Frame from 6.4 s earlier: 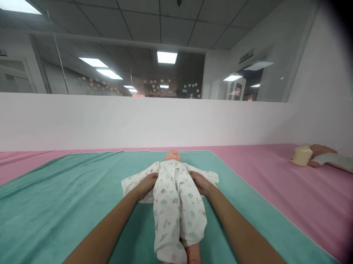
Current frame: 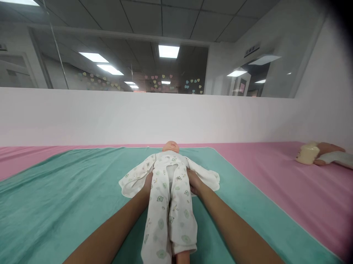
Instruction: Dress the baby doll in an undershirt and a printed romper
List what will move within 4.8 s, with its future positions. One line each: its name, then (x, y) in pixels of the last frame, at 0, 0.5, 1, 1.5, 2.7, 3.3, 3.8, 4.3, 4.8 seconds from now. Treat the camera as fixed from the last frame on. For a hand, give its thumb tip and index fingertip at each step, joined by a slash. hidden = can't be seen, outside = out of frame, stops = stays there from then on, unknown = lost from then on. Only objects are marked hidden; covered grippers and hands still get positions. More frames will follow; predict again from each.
white printed baby pants: (170, 202) (168, 204) (174, 202) (172, 200) (172, 203) (172, 209) (176, 209) (176, 198) (178, 209)
right hand: (180, 171)/(178, 173) (180, 171)/(179, 173) (187, 168)/(183, 169) (174, 161)/(176, 162) outside outside (202, 249)/(199, 252) (201, 245)/(205, 251) outside

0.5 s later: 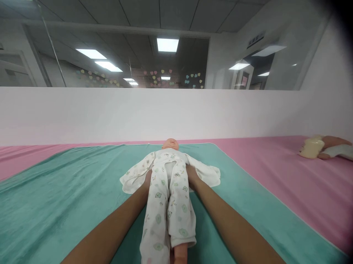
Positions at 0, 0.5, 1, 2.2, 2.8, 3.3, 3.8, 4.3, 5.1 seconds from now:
white printed baby pants: (169, 199) (176, 203) (168, 188) (176, 229) outside outside (204, 218) (211, 238) (176, 209)
right hand: (180, 167)/(179, 170) (187, 164)/(183, 166) (175, 157)/(176, 158) outside/(176, 263) outside (202, 244)/(200, 247) (201, 240)/(206, 246) outside (192, 193)/(187, 191)

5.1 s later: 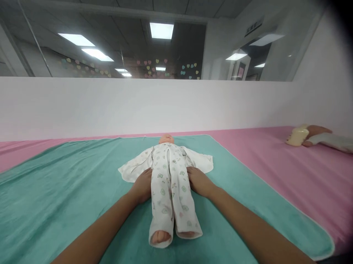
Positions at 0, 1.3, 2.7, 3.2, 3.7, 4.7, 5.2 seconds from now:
white printed baby pants: (171, 189) (168, 192) (169, 200) stops
white printed baby shirt: (167, 154) (167, 154) (168, 158) (171, 161) (167, 162) (165, 159) (166, 162)
left hand: (161, 182)/(165, 176) (158, 185)/(161, 184) (137, 158)/(137, 160) (177, 167)/(177, 163) (168, 176)/(173, 174) (157, 146)/(157, 148) (162, 144)/(164, 144)
right hand: (187, 179)/(182, 178) (188, 185)/(183, 185) (206, 166)/(212, 169) (210, 162)/(208, 161) (171, 159)/(175, 162) (171, 162)/(170, 165) (166, 144)/(170, 147)

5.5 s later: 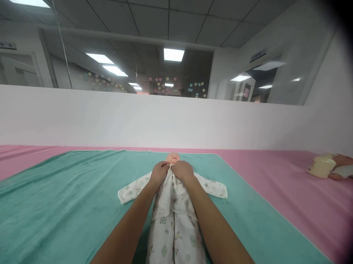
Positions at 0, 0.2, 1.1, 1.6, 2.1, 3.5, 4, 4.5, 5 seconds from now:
left hand: (169, 166)/(171, 165) (171, 166)/(175, 163) (126, 186)/(124, 183) (122, 182)/(124, 175) (170, 164)/(172, 168) (174, 164)/(173, 166) (177, 165)/(174, 165) (171, 166)/(173, 165) (169, 167)/(173, 166)
right hand: (173, 166)/(175, 168) (175, 163)/(174, 168) (219, 187)/(223, 188) (222, 178)/(222, 176) (173, 166)/(174, 167) (176, 163)/(175, 166) (176, 169)/(174, 166) (179, 169)/(177, 165) (177, 171)/(173, 172)

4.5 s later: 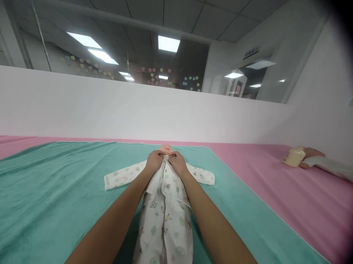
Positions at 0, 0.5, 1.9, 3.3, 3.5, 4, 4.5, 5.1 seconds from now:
left hand: (162, 156)/(165, 155) (161, 156)/(164, 156) (163, 166)/(164, 166) (168, 160)/(164, 165) (168, 160)/(162, 164) (169, 161)/(163, 165) (168, 164)/(165, 160) (169, 164)/(166, 160)
right hand: (170, 159)/(169, 155) (169, 161)/(165, 161) (165, 169)/(168, 166) (172, 163)/(169, 159) (172, 163)/(169, 158) (171, 165)/(167, 159) (171, 165)/(167, 159) (170, 164)/(168, 163)

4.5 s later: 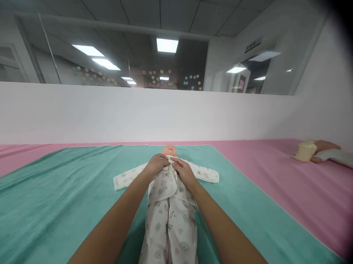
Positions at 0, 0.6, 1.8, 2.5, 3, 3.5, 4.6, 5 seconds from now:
left hand: (171, 164)/(168, 160) (171, 164)/(169, 160) (170, 172)/(171, 174) (171, 174)/(173, 173) (171, 170)/(171, 174) (171, 170)/(168, 174) (170, 170)/(170, 168) (169, 176)/(169, 178)
right hand: (174, 164)/(170, 159) (173, 164)/(171, 163) (176, 172)/(176, 176) (178, 174)/(178, 177) (176, 170)/(176, 173) (176, 172)/(174, 172) (174, 172)/(174, 171) (177, 177)/(176, 178)

